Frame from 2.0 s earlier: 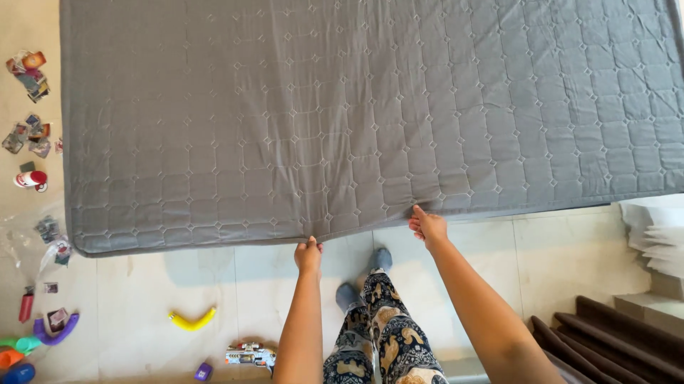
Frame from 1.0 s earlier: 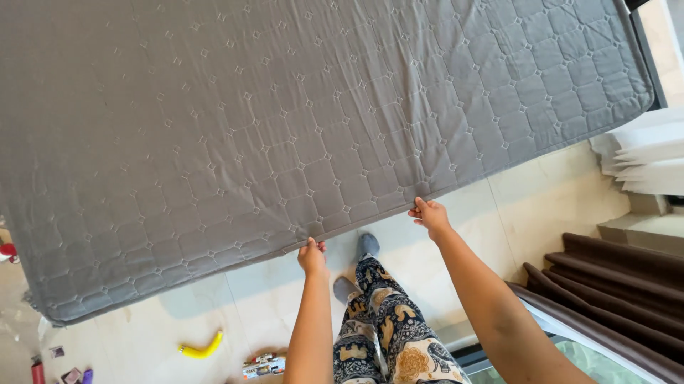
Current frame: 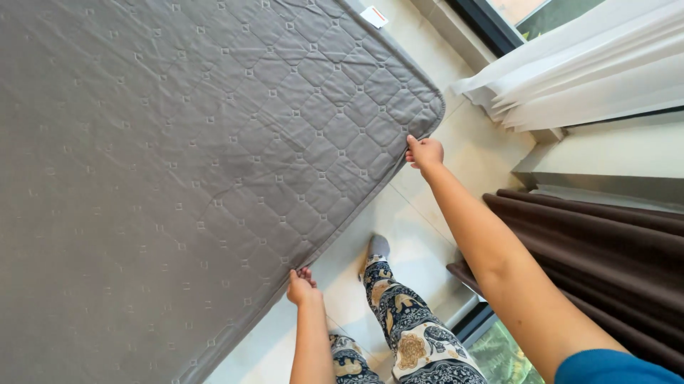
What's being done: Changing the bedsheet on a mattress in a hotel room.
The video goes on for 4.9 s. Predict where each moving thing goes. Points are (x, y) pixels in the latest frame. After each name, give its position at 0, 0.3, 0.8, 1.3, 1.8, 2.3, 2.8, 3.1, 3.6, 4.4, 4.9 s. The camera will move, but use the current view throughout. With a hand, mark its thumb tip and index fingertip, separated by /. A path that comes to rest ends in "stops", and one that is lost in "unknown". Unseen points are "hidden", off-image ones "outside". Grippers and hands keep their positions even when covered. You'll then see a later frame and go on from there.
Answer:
gray quilted fitted sheet: (171, 160) (172, 152) (128, 112) (176, 77) (180, 64) (175, 55) (140, 29) (138, 31) (164, 20) (180, 29) (146, 25)
left hand: (291, 270)/(299, 270) (292, 282)/(300, 287) (302, 203)/(305, 205) (340, 88)/(338, 92) outside (312, 10)/(312, 19) (319, 6)/(317, 16) (305, 28)/(298, 33) outside outside outside
right hand: (410, 137)/(411, 149) (416, 150)/(417, 161) (391, 94)/(400, 88) (370, 42)/(376, 38) (369, 50)/(373, 51) (374, 28)/(382, 33) (377, 9)/(381, 16) (341, 25)/(335, 5) outside (301, 2)/(300, 16) outside

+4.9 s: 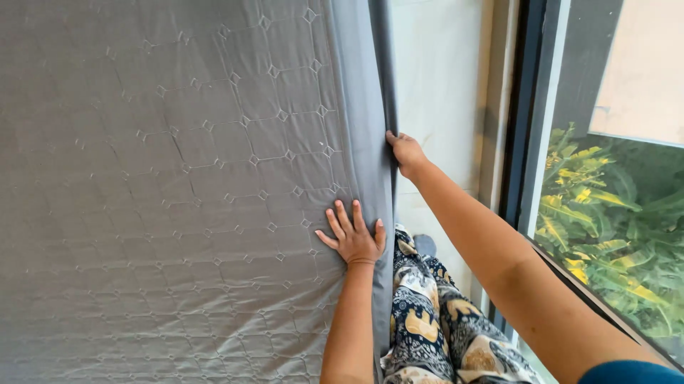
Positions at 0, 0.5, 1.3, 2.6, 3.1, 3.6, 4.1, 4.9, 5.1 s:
gray quilted fitted sheet: (192, 192) (187, 127) (169, 35) outside outside (245, 45) (198, 29) outside (92, 35)
left hand: (378, 219)/(354, 201) (374, 202)/(350, 180) (363, 55)/(355, 54) outside outside outside (371, 39)/(339, 11) (350, 80)/(331, 52) (363, 87)/(341, 64)
right hand: (387, 131)/(382, 137) (382, 75)/(375, 92) (371, 23)/(376, 48) outside (354, 14)/(349, 15) (390, 141)/(388, 151) (365, 132)/(369, 135) (379, 67)/(387, 61) (370, 37)/(383, 29)

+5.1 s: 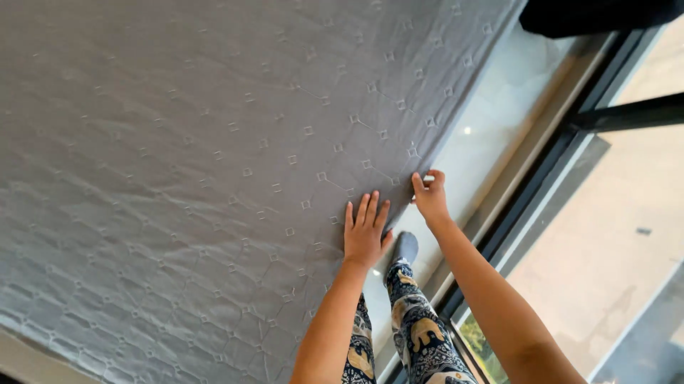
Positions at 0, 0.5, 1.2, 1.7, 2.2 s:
gray quilted fitted sheet: (208, 171) (177, 178) (33, 169) stops
left hand: (389, 231)/(384, 201) (365, 265)/(360, 259) (305, 278)/(298, 277) (248, 290)/(228, 272) (286, 223)/(261, 183)
right hand: (414, 177)/(426, 173) (388, 202)/(399, 212) (401, 193)/(401, 184) (391, 178)/(390, 149) (528, 200)/(544, 150)

